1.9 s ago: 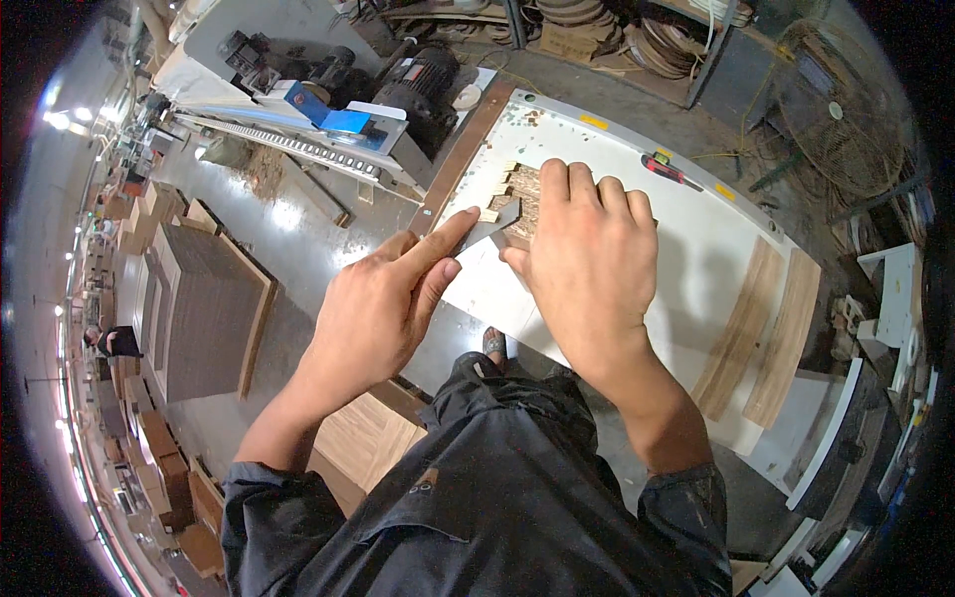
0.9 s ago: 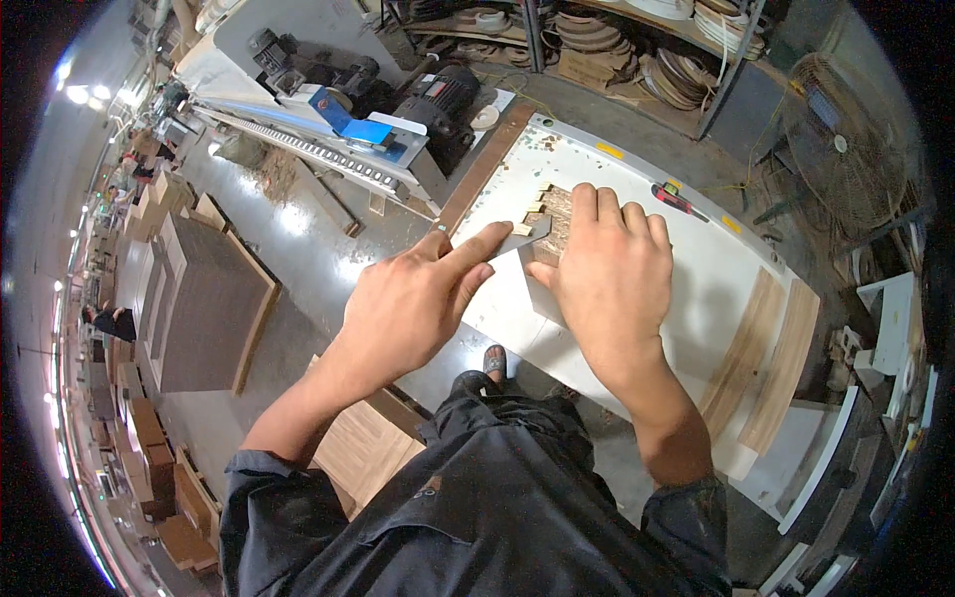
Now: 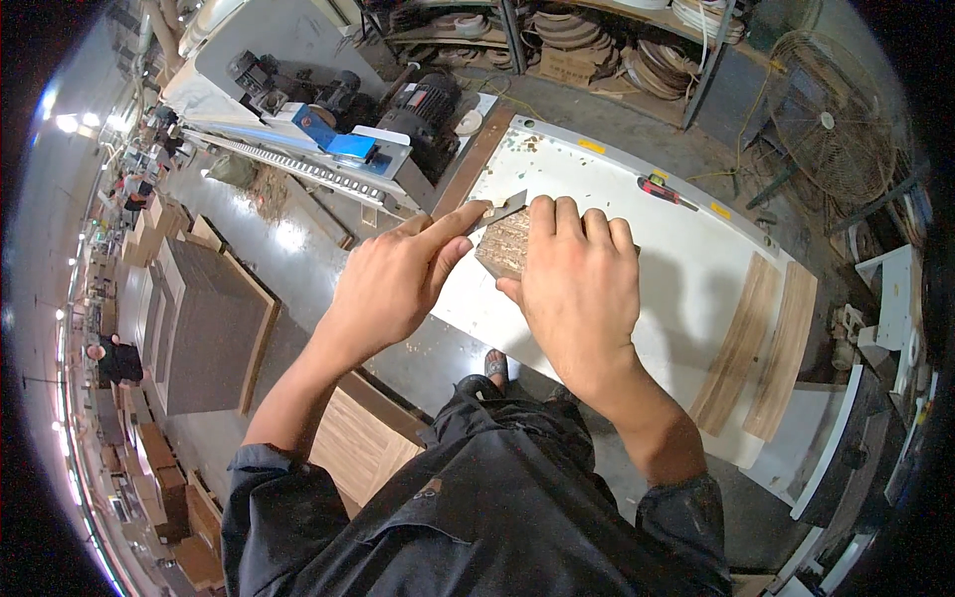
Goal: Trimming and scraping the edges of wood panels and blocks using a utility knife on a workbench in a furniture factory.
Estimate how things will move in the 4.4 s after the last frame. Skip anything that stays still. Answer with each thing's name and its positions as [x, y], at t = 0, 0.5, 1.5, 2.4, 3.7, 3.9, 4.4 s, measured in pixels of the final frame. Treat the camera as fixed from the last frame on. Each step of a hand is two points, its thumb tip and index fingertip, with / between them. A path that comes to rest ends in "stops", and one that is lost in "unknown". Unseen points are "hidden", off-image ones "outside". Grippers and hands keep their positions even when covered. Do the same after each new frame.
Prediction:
red and black utility knife: [480, 221] [468, 208] [472, 191] [476, 249] [474, 198] [508, 228] [513, 266]
bundle of narrow wood-grain panels: [530, 244] [531, 237] [523, 247] [527, 247] [525, 274] [529, 285] [583, 275]
left hand: [463, 242]/[474, 203] [453, 232]/[466, 195] [461, 211]/[472, 182] [448, 273]/[468, 233] [470, 217]/[477, 195] [513, 232]/[503, 222] [563, 301]/[570, 265]

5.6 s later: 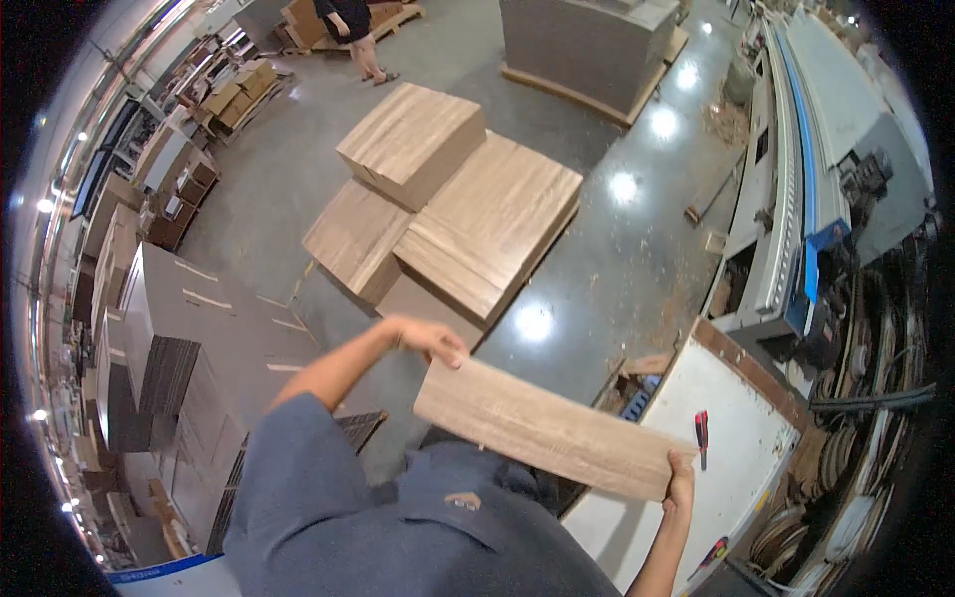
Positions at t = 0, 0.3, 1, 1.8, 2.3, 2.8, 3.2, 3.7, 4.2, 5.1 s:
bundle of narrow wood-grain panels: [549, 428] [503, 418] [452, 331] [429, 310] [431, 340] [447, 321] [452, 327] [443, 336] [444, 326] [433, 325]
left hand: [458, 364]/[465, 362] [415, 373]/[423, 373] [365, 312]/[370, 317] [358, 283]/[363, 285] [387, 306]/[382, 301] [420, 288]/[414, 281] [421, 293]/[425, 299] [407, 291]/[412, 298] [425, 298]/[427, 306] [412, 328]/[405, 330]
right hand: [674, 449]/[669, 444] [624, 424]/[625, 422] [545, 313]/[565, 315] [511, 301]/[528, 308] [502, 355]/[505, 364] [503, 345]/[503, 350] [501, 343]/[501, 345] [493, 337]/[491, 339] [476, 326]/[492, 330] [480, 336]/[499, 344]

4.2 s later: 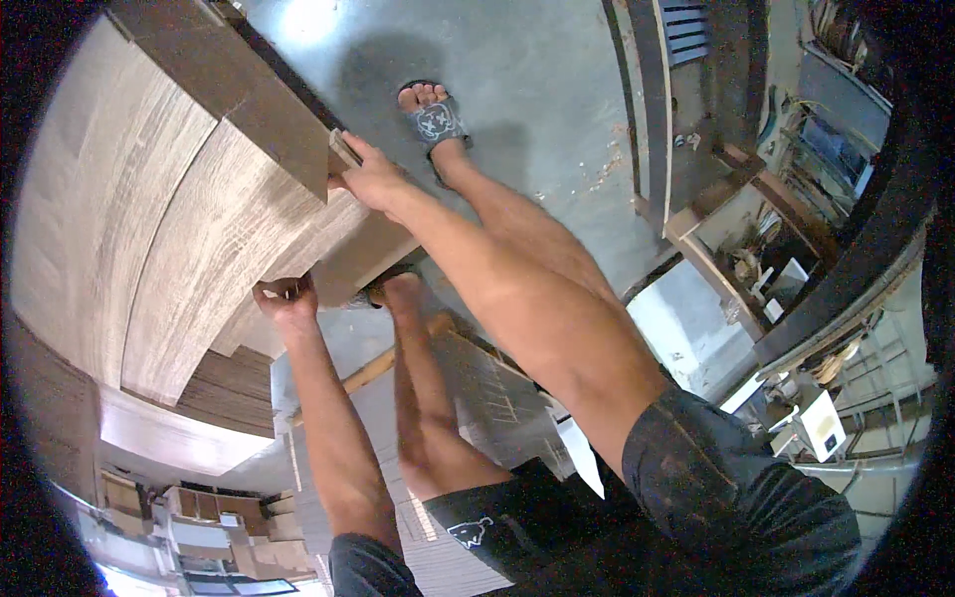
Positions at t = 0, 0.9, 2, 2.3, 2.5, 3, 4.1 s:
bundle of narrow wood-grain panels: [316, 236] [312, 261] hidden hidden hidden hidden hidden
left hand: [255, 278]/[271, 268] [326, 322]/[328, 324] [70, 160]/[106, 147] unknown
right hand: [332, 175]/[346, 125] [363, 170]/[393, 116] unknown

